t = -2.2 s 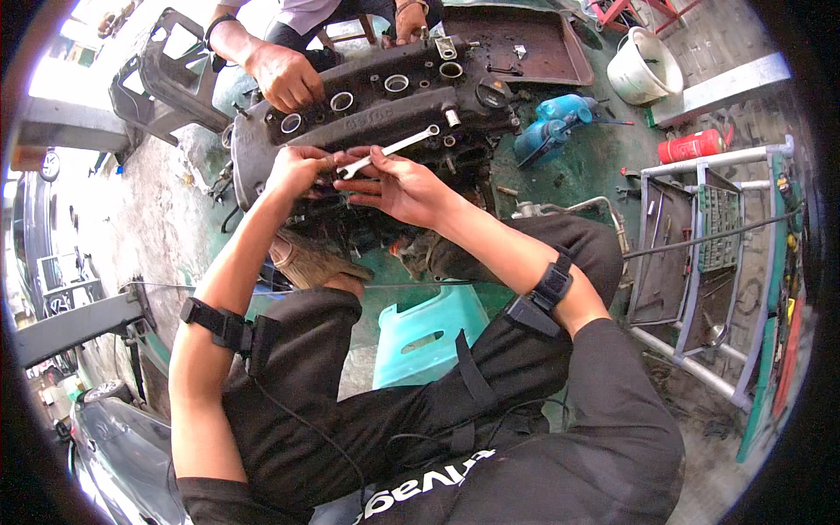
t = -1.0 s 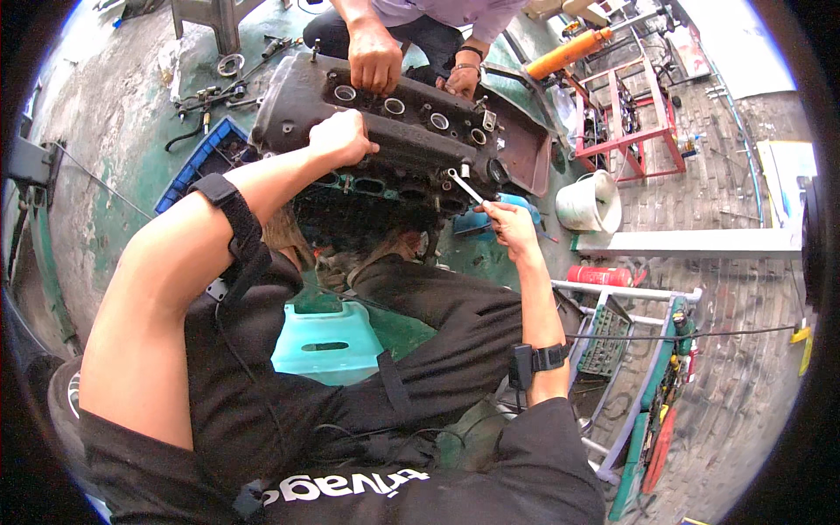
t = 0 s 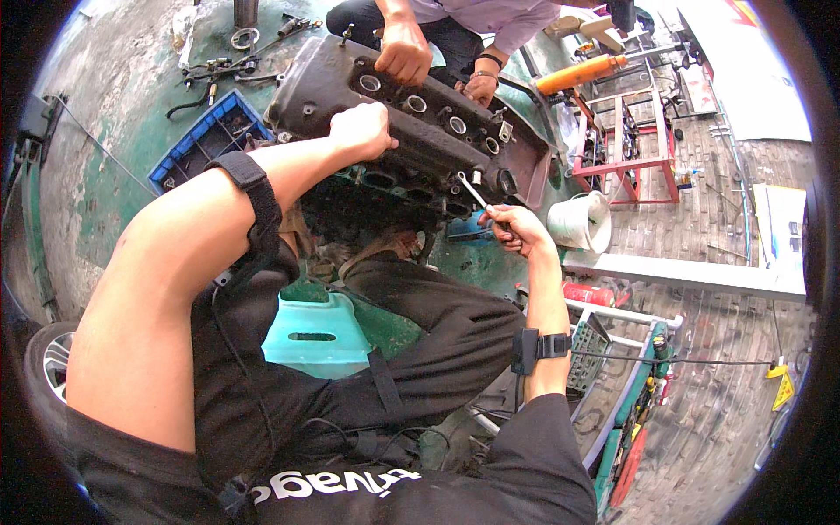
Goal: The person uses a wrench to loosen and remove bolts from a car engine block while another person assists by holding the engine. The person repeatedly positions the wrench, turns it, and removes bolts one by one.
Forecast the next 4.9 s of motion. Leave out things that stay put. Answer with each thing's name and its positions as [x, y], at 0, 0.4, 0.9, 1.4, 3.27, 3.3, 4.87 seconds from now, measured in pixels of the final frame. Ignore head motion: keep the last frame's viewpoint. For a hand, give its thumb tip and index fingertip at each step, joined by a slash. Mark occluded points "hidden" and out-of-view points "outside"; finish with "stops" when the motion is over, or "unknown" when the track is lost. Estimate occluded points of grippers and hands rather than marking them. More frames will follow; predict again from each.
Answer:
silver combination wrench: [482, 202] [484, 199] [432, 163] [467, 204] [482, 205] [482, 205] [462, 182]
right hand: [490, 206]/[482, 222] [491, 202]/[484, 217] [435, 149]/[415, 136] [475, 209]/[466, 233] [488, 209]/[482, 225] [489, 210]/[484, 225] [468, 194]/[451, 201]

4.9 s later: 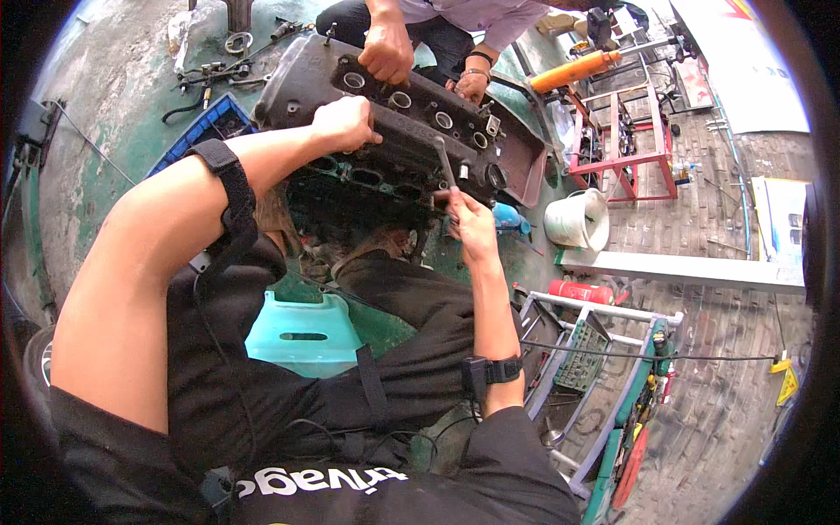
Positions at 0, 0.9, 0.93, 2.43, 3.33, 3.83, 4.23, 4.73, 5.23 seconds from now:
silver combination wrench: [449, 177] [428, 195] [422, 188] [463, 197] [460, 172] [471, 193] [467, 197] [414, 159] [454, 186]
right hand: [455, 189]/[439, 196] [428, 185]/[413, 199] [419, 177]/[401, 188] [469, 204]/[461, 219] [463, 182]/[438, 189] [476, 200]/[470, 204] [473, 201]/[467, 216] [416, 146]/[395, 137] [462, 194]/[443, 206]

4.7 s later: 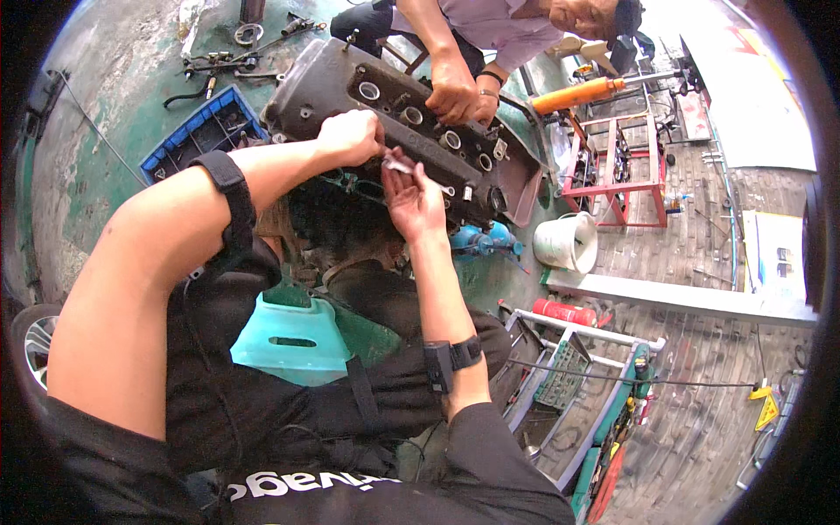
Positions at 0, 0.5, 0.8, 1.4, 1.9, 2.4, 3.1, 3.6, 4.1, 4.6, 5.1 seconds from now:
silver combination wrench: [420, 176] [457, 206] [470, 217] [452, 222] [440, 178] [468, 219] [438, 217] [459, 190] [466, 216] [461, 221] [434, 172]
right hand: [423, 163]/[403, 151] [464, 215]/[445, 225] [473, 223]/[467, 230] [452, 225]/[443, 243] [454, 174]/[436, 176] [473, 225]/[465, 233] [435, 213]/[420, 223] [462, 196]/[431, 195] [472, 221]/[465, 223] [467, 226]/[459, 238] [437, 157]/[419, 142]

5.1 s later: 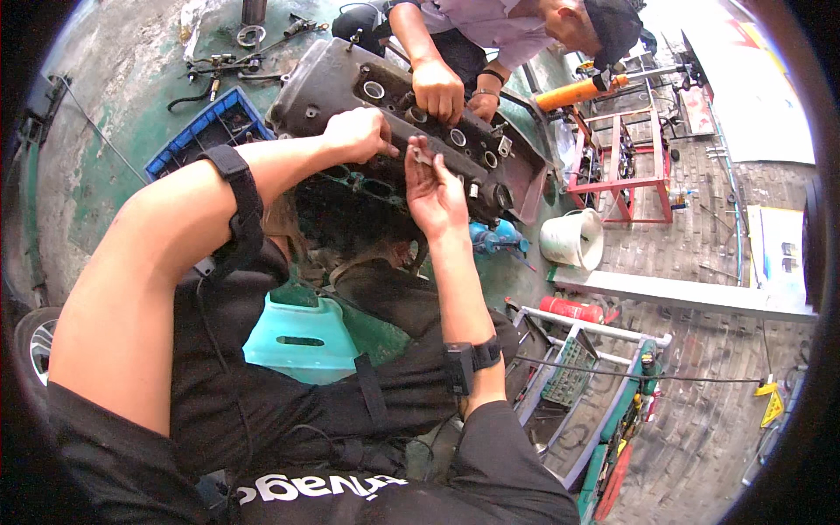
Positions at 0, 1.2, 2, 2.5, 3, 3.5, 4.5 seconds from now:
silver combination wrench: [440, 169] [473, 216] [455, 212] [464, 217] [471, 217] [423, 190] [473, 217]
right hand: [442, 155]/[425, 140] [480, 221]/[471, 233] [460, 227]/[445, 233] [475, 226]/[465, 237] [478, 227]/[466, 238] [412, 179]/[390, 180] [478, 232]/[470, 239]

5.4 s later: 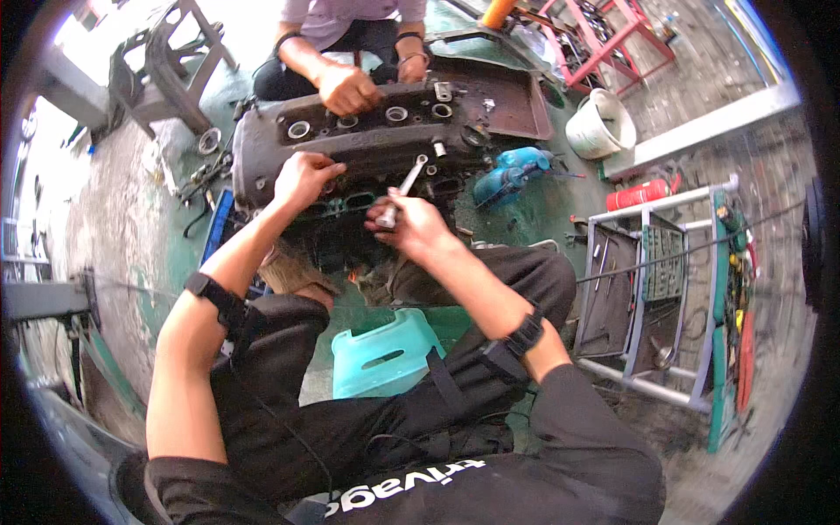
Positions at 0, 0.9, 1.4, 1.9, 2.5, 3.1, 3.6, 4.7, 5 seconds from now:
silver combination wrench: [406, 188] [447, 179] [418, 192] [394, 179] [446, 182] [405, 190] [410, 169] [447, 180] [450, 181]
right hand: [392, 189]/[379, 201] [459, 184]/[453, 205] [406, 197]/[398, 212] [380, 179]/[355, 183] [460, 196]/[454, 206] [396, 196]/[383, 210] [406, 183]/[393, 201] [465, 195]/[462, 210] [470, 193]/[464, 208]

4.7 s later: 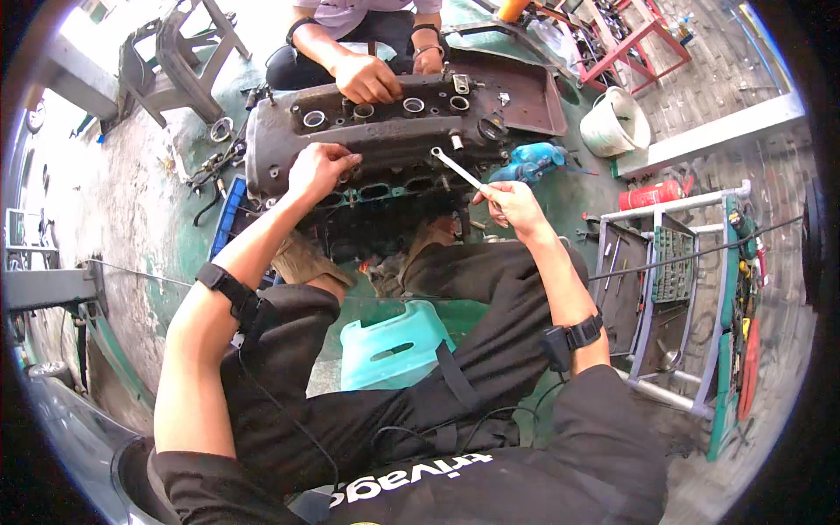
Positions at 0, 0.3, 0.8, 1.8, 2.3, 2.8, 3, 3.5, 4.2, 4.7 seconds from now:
silver combination wrench: [463, 173] [467, 174] [430, 186] [468, 167] [465, 175] [403, 166] [402, 152] [472, 172] [450, 185] [429, 175]
right hand: [482, 188]/[478, 203] [486, 187]/[480, 202] [423, 196]/[409, 213] [487, 177]/[480, 192] [479, 182]/[474, 202] [385, 163]/[369, 169] [392, 151]/[376, 156] [492, 186]/[483, 195] [451, 195]/[444, 211] [425, 178]/[407, 186]

